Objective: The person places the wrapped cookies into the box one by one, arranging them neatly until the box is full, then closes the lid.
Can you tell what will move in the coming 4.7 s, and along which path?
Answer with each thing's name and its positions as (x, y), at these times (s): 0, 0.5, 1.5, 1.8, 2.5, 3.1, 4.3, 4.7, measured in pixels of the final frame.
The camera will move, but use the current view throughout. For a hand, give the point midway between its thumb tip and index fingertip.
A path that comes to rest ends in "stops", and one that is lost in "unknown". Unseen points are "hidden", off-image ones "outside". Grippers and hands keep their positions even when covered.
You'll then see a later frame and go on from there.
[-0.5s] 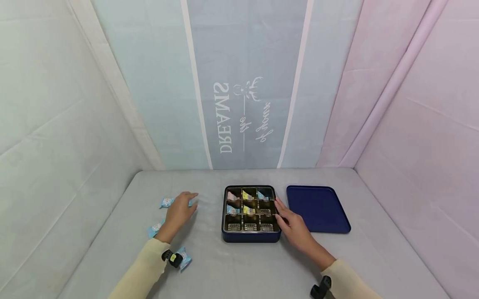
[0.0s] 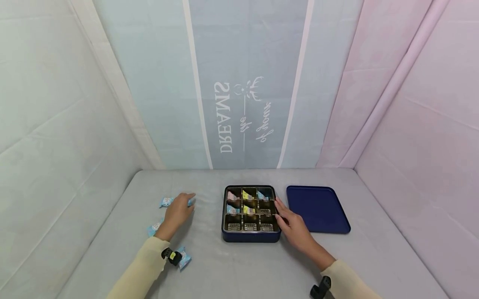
light blue wrapped cookie: (189, 202) (188, 202) (190, 204) (191, 205) (190, 202) (191, 201) (199, 197) (201, 194)
left hand: (196, 203) (194, 204) (194, 210) (194, 212) (187, 209) (188, 203) (199, 201) (200, 201)

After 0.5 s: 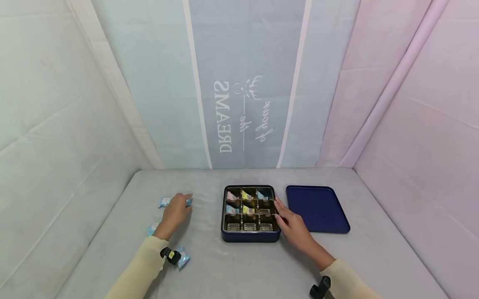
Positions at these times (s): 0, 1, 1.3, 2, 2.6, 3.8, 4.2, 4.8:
light blue wrapped cookie: (187, 202) (189, 204) (190, 204) (189, 201) (190, 199) (198, 196) (200, 191) (208, 187)
left hand: (193, 204) (193, 210) (193, 212) (186, 209) (187, 203) (198, 201) (199, 201) (205, 200)

